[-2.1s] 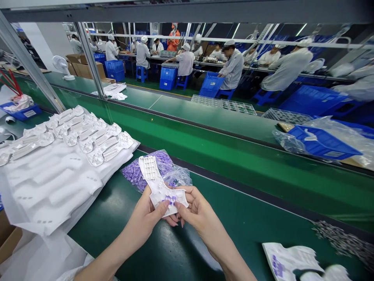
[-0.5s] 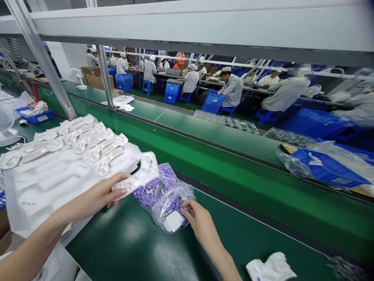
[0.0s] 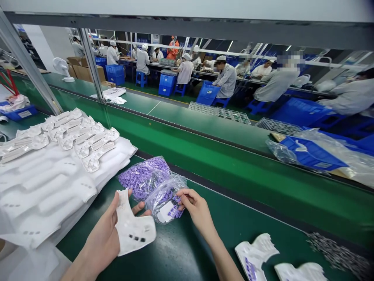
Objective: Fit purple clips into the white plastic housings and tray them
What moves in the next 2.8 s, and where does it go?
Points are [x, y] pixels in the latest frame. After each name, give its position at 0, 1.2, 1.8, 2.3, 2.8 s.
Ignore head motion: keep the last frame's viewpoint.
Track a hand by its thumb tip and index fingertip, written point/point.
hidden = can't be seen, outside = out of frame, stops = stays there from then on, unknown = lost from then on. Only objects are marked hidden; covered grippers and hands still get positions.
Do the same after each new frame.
white plastic housing: [132, 226] [153, 201] [154, 203] [154, 201] [156, 197]
purple clip: [178, 200] [166, 210] [165, 213] [165, 211] [165, 209]
left hand: [126, 194]/[130, 191] [164, 210]/[162, 196] [166, 210]/[164, 201] [168, 210]/[160, 195] [171, 208]/[163, 194]
right hand: [181, 192]/[177, 195] [169, 206]/[170, 202] [167, 209]/[166, 202] [167, 212]/[167, 202] [168, 212]/[168, 200]

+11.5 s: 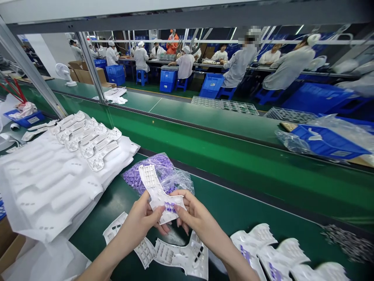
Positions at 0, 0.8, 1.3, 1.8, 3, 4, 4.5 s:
white plastic housing: [160, 197] [160, 195] [164, 200] [211, 214] [267, 260] stops
white plastic housing: [185, 256] [185, 256] [185, 256] [191, 255] hidden [147, 200] [149, 201]
purple clip: [170, 207] [169, 204] [172, 207] [215, 227] outside hidden hidden
purple clip: hidden hidden hidden hidden [179, 204] [172, 204] [164, 206]
left hand: [169, 204]/[165, 197] [170, 204]/[165, 200] [169, 201]/[168, 196] [184, 259]/[182, 244] unknown
right hand: [172, 202]/[169, 197] [174, 207]/[172, 196] [175, 206]/[171, 194] [221, 225]/[217, 213] [185, 206]/[182, 203] [180, 200]/[179, 204] [169, 204]/[173, 206]

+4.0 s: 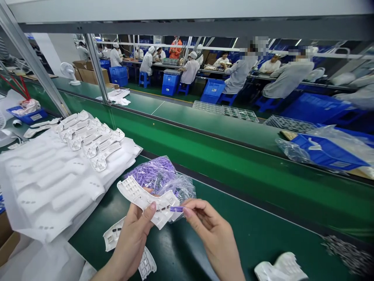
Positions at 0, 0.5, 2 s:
white plastic housing: [150, 203] [152, 205] [158, 201]
purple clip: [176, 209] [169, 211] [169, 210]
left hand: [153, 198]/[143, 185] [167, 209]/[155, 193] [174, 207]/[158, 187]
right hand: [185, 206]/[184, 209] [174, 209]/[177, 211] [174, 206]/[173, 202]

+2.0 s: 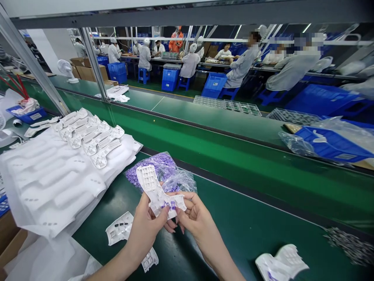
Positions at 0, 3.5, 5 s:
white plastic housing: [159, 197] [249, 242] [249, 242]
white plastic housing: [127, 235] [121, 215] hidden
left hand: [174, 202]/[159, 183] [123, 204]/[125, 212] unknown
right hand: [174, 201]/[174, 197] [190, 237]/[175, 228] unknown

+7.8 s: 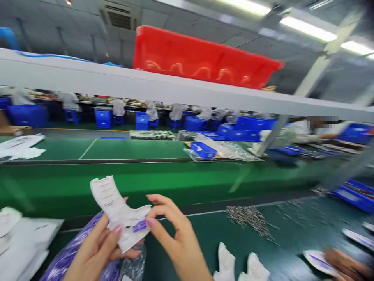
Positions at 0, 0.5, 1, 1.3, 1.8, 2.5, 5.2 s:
white plastic housing: [122, 216] [116, 212] [119, 215] [118, 213] [115, 210] [116, 213] hidden
purple clip: [140, 226] [129, 220] [131, 223] [130, 221] [126, 219] [125, 217] hidden
left hand: [124, 221]/[119, 204] [122, 216]/[122, 198] [127, 217]/[124, 203] [126, 216]/[120, 200] [128, 214]/[122, 201] [120, 210]/[122, 200] unknown
right hand: [149, 218]/[146, 221] [138, 213]/[136, 218] [131, 215]/[135, 208] [134, 214]/[135, 203] [129, 217]/[133, 205] [131, 210]/[130, 198] unknown

